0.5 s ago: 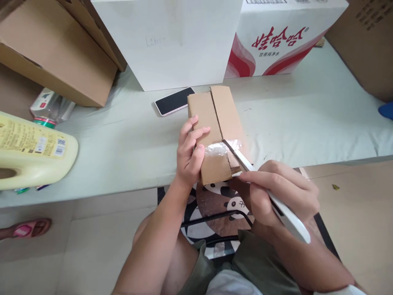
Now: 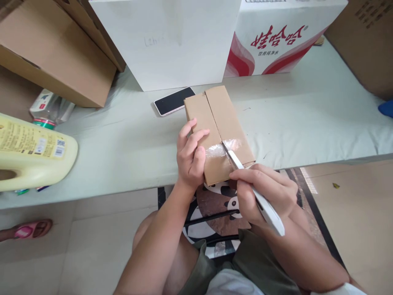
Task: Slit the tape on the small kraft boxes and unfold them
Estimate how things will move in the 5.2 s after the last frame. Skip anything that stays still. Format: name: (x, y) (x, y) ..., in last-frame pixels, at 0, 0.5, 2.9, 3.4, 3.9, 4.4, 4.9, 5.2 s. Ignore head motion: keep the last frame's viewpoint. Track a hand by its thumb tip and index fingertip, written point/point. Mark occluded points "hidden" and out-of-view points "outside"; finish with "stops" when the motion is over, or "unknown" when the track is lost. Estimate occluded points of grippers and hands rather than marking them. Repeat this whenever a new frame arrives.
small kraft box: (218, 134) (216, 133) (198, 120) (331, 104) (367, 9) hidden hidden hidden
small kraft box: (60, 54) (60, 54) (60, 54) (60, 54) (60, 54) (60, 54) (60, 54) (76, 65)
white utility knife: (255, 190) (307, 219) hidden (251, 145) stops
left hand: (201, 148)/(210, 133) (195, 147)/(205, 131) (155, 133)/(153, 124) (170, 135)/(176, 124) (179, 127)/(188, 124) (139, 137)/(153, 131) (85, 140)/(98, 140) (88, 139)/(97, 143)
right hand: (244, 178)/(231, 183) (284, 193)/(271, 197) (250, 143)/(249, 146) (334, 145)/(350, 152) (336, 76)/(349, 70) (261, 99)/(260, 97) (47, 94)/(41, 94) (27, 75)/(39, 77)

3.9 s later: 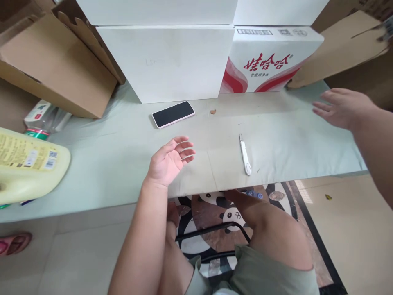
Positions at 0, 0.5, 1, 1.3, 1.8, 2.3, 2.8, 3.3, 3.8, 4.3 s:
small kraft box: (63, 69) (63, 69) (63, 69) (78, 79) (199, 156) (206, 151) (207, 155) (210, 164) (193, 144) (199, 124)
left hand: (176, 144)/(185, 140) (136, 154)/(150, 148) (81, 158)/(94, 158) (84, 156)/(93, 160) (78, 161)/(93, 154) (133, 152)/(155, 152) (163, 145)/(147, 137) (169, 150)/(178, 148) (148, 142)/(152, 139) (159, 145)/(181, 145)
right hand: (320, 99)/(331, 96) (254, 117)/(253, 115) (47, 109)/(41, 108) (29, 91)/(40, 91) (213, 165)/(225, 175) (253, 172)/(251, 166) (241, 170)/(261, 146) (255, 181)/(236, 172) (247, 157)/(241, 146) (237, 183)/(234, 150)

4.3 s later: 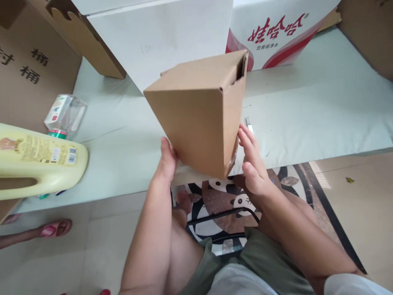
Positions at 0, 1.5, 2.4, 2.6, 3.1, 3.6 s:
small kraft box: (201, 111) (211, 132) (217, 128) (216, 129) (218, 129) (213, 127)
white utility knife: (250, 128) (251, 140) (262, 167) (269, 182) (278, 187) (299, 161)
left hand: (162, 134)/(185, 133) (192, 147)/(203, 134) (203, 147)/(212, 132) (202, 147)/(213, 133) (201, 146)/(213, 133) (195, 146)/(204, 130)
right hand: (242, 164)/(237, 131) (249, 144)/(244, 132) unknown

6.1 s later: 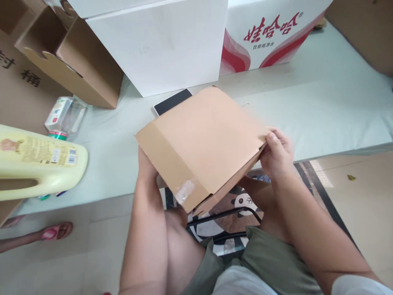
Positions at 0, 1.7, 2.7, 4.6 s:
small kraft box: (74, 61) (74, 61) (74, 61) (204, 146)

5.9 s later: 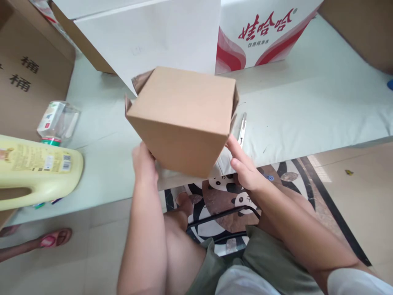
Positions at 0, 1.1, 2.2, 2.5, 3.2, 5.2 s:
small kraft box: (183, 119) (206, 136) (210, 133) (211, 132) (210, 133) (204, 126)
white utility knife: (242, 131) (242, 131) (290, 162) (295, 183) (271, 186) hidden
left hand: (150, 136)/(159, 137) (188, 149)/(194, 129) (195, 152)/(198, 130) (196, 151)/(200, 129) (197, 152)/(200, 131) (163, 137)/(166, 135)
right hand: (228, 159)/(216, 131) (233, 162)/(217, 140) (287, 162)/(261, 151) (248, 169)/(246, 160) (235, 157)/(235, 163) (224, 157)/(225, 140)

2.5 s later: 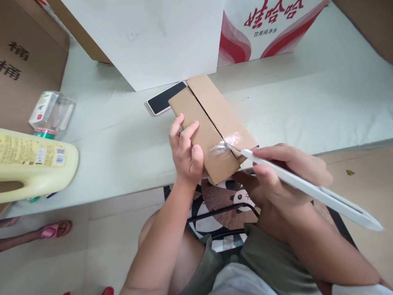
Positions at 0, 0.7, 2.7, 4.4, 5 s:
small kraft box: (212, 128) (210, 128) (204, 121) (184, 120) (190, 119)
white utility knife: (304, 186) (274, 188) hidden hidden hidden
left hand: (195, 147)/(200, 124) (196, 148)/(200, 126) (160, 132)/(164, 130) (136, 132)/(139, 125) (133, 123)/(142, 121)
right hand: (251, 168)/(249, 159) (236, 155)/(237, 161) (225, 155)/(226, 137) (252, 129)/(248, 134) (249, 137)/(252, 145)

